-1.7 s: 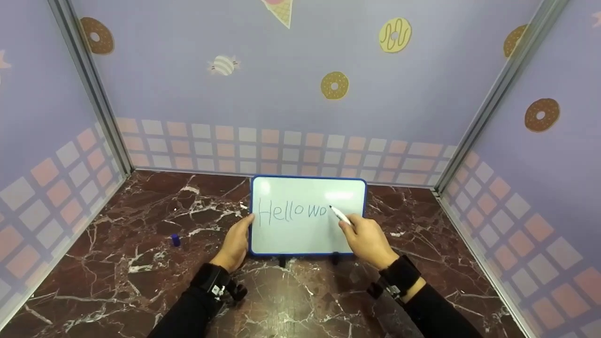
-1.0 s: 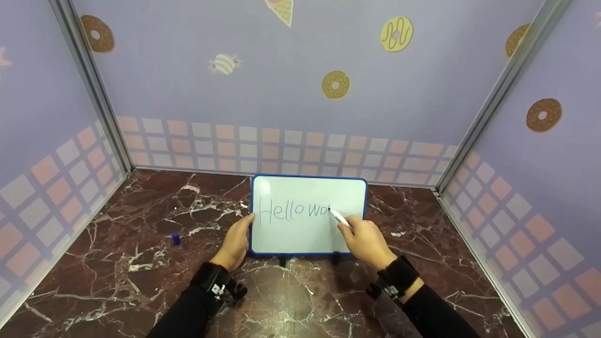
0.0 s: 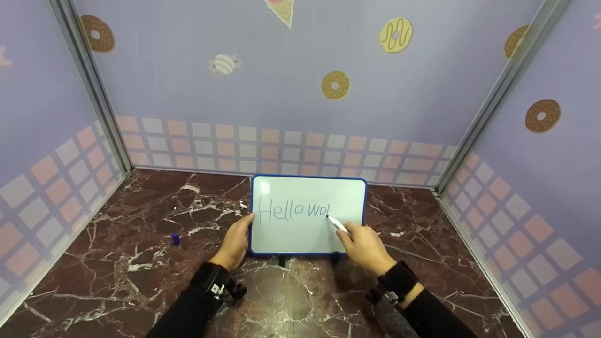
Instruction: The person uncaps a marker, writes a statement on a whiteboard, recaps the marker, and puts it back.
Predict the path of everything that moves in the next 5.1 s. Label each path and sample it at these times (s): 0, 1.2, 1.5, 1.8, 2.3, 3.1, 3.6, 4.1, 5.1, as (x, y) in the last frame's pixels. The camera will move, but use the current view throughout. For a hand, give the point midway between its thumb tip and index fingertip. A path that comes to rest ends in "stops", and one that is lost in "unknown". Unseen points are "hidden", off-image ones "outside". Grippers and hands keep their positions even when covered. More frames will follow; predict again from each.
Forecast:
white marker pen: (339, 225) (340, 219) (342, 217) (343, 216) (345, 217) (346, 217) (349, 214) (348, 215) (347, 223)
right hand: (336, 228) (336, 224) (338, 221) (339, 221) (341, 220) (342, 221) (344, 218) (344, 218) (342, 225)

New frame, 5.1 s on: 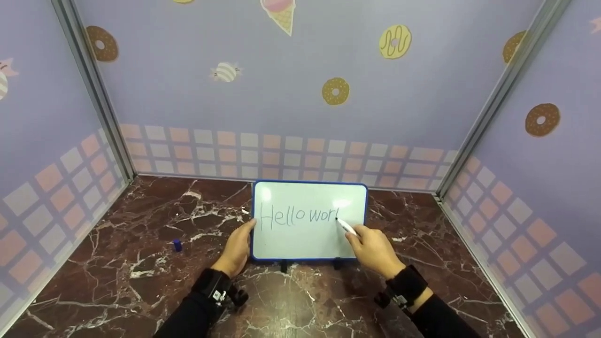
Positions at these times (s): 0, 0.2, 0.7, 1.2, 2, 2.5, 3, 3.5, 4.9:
white marker pen: (348, 228) (348, 229) (350, 230) (357, 222) (359, 215) (358, 217) (355, 227) (354, 230) (356, 224)
right hand: (344, 231) (345, 233) (347, 235) (353, 226) (355, 217) (354, 220) (352, 231) (350, 234) (352, 227)

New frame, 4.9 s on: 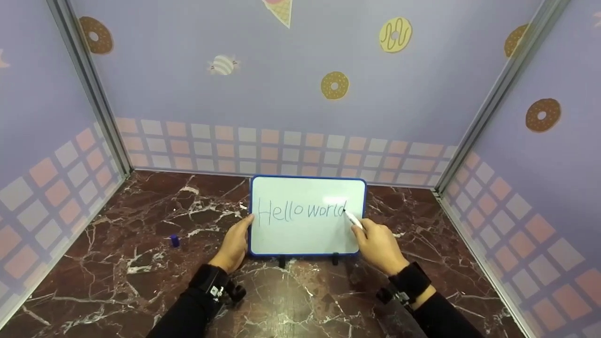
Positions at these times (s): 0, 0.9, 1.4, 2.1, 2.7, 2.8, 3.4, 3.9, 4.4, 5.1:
white marker pen: (355, 220) (357, 225) (360, 223) (364, 209) (364, 209) (364, 211) (362, 219) (362, 220) (362, 221) (361, 225)
right hand: (350, 222) (354, 228) (355, 225) (360, 211) (360, 212) (359, 214) (359, 220) (358, 221) (359, 223) (357, 227)

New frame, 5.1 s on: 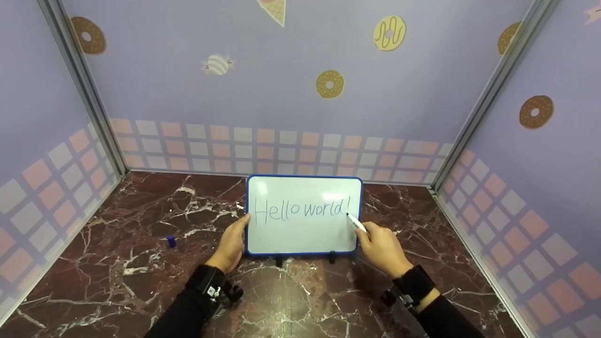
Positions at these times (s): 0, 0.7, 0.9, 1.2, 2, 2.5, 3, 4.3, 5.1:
white marker pen: (358, 223) (358, 223) (358, 223) (357, 223) (352, 224) (347, 225) (345, 226) (341, 227) (330, 227)
blue marker cap: (171, 241) (171, 241) (171, 241) (171, 241) (171, 241) hidden hidden hidden (262, 216)
left hand: (253, 212) (253, 212) (254, 212) (253, 212) (238, 208) (196, 196) (177, 217) (207, 217) (260, 211)
right hand: (354, 225) (354, 225) (354, 224) (354, 225) (348, 226) (342, 229) (340, 230) (336, 231) (326, 231)

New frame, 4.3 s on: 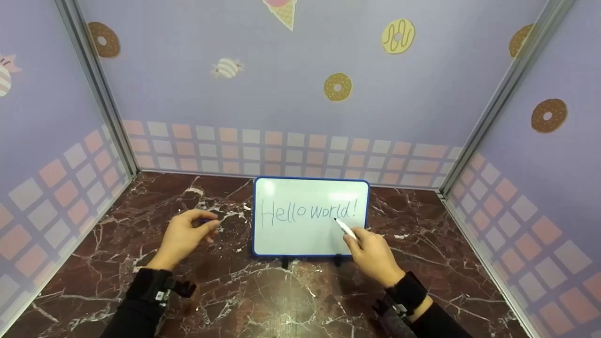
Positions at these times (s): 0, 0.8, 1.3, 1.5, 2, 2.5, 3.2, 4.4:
white marker pen: (347, 230) (336, 230) (323, 234) (320, 238) (317, 244) (315, 247) (313, 253) (310, 258)
blue marker cap: hidden (268, 217) (292, 228) (296, 229) (300, 232) (300, 239) (299, 246) (298, 251)
left hand: (215, 217) (266, 213) (289, 223) (293, 225) (297, 228) (300, 233) (294, 238) (293, 244)
right hand: (342, 234) (332, 233) (319, 239) (316, 241) (311, 246) (309, 249) (305, 255) (301, 258)

